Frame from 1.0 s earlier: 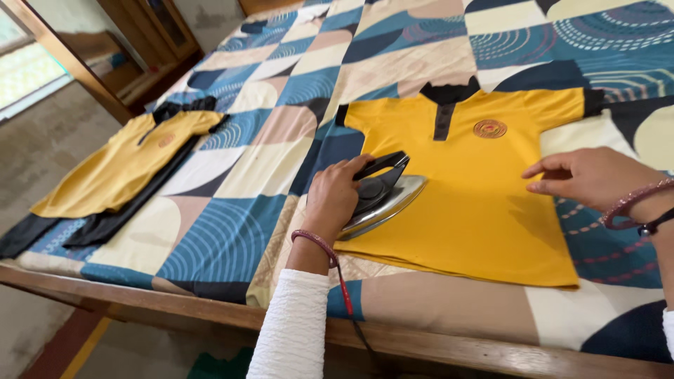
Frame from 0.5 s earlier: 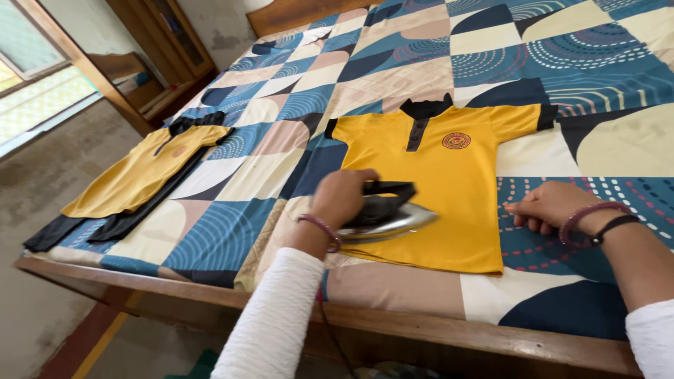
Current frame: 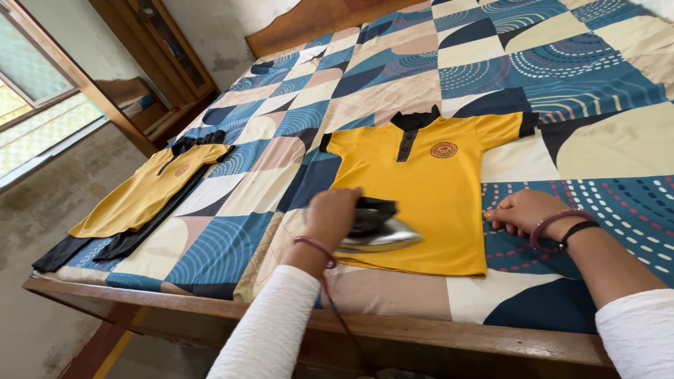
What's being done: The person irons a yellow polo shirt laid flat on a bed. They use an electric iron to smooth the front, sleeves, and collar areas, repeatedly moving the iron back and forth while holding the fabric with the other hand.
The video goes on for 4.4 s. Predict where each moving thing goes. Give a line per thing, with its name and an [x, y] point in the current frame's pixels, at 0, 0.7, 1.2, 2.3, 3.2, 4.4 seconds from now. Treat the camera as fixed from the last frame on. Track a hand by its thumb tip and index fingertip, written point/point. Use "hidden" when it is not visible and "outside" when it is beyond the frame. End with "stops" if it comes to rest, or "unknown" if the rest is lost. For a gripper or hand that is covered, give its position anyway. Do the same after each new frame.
black and silver electric iron: [373, 228] [431, 246] [359, 229] [411, 210] [379, 199] [423, 176]
left hand: [349, 204]/[356, 199] [409, 213]/[413, 210] [347, 206]/[348, 204] [398, 187]/[398, 185] [367, 177]/[367, 175] [415, 153]/[419, 150]
right hand: [487, 214]/[502, 232] [491, 221]/[504, 243] [505, 205]/[508, 219] [508, 175]/[515, 180] [503, 180]/[508, 177] [500, 178]/[505, 168]

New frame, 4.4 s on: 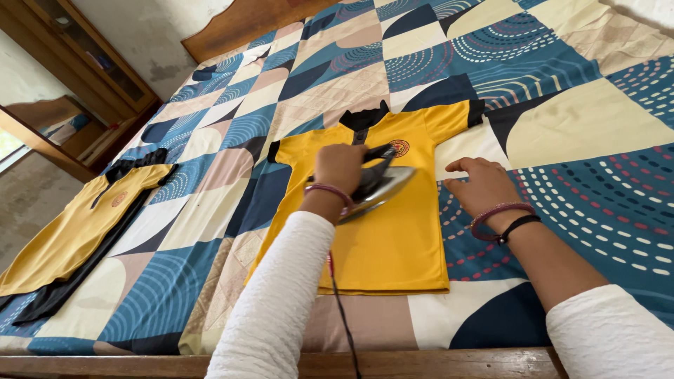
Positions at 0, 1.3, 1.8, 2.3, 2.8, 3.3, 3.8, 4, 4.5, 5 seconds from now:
black and silver electric iron: [371, 185] [300, 231] [300, 250] [260, 251] [271, 270] [321, 197] [312, 226] [307, 243] [406, 167] [410, 159]
left hand: [359, 162]/[364, 158] [280, 208]/[278, 203] [274, 229]/[278, 220] [239, 229]/[241, 227] [247, 249]/[256, 233] [306, 174]/[311, 169] [292, 202]/[302, 190] [291, 217]/[300, 199] [397, 139]/[405, 125] [404, 134]/[410, 117]
right hand: [447, 182]/[452, 170] [401, 250]/[401, 221] [403, 259]/[400, 227] [405, 256]/[401, 227] [375, 279]/[368, 252] [364, 281]/[351, 250] [391, 273]/[375, 252] [428, 284]/[403, 260] [436, 283]/[440, 282] [445, 273]/[444, 266]

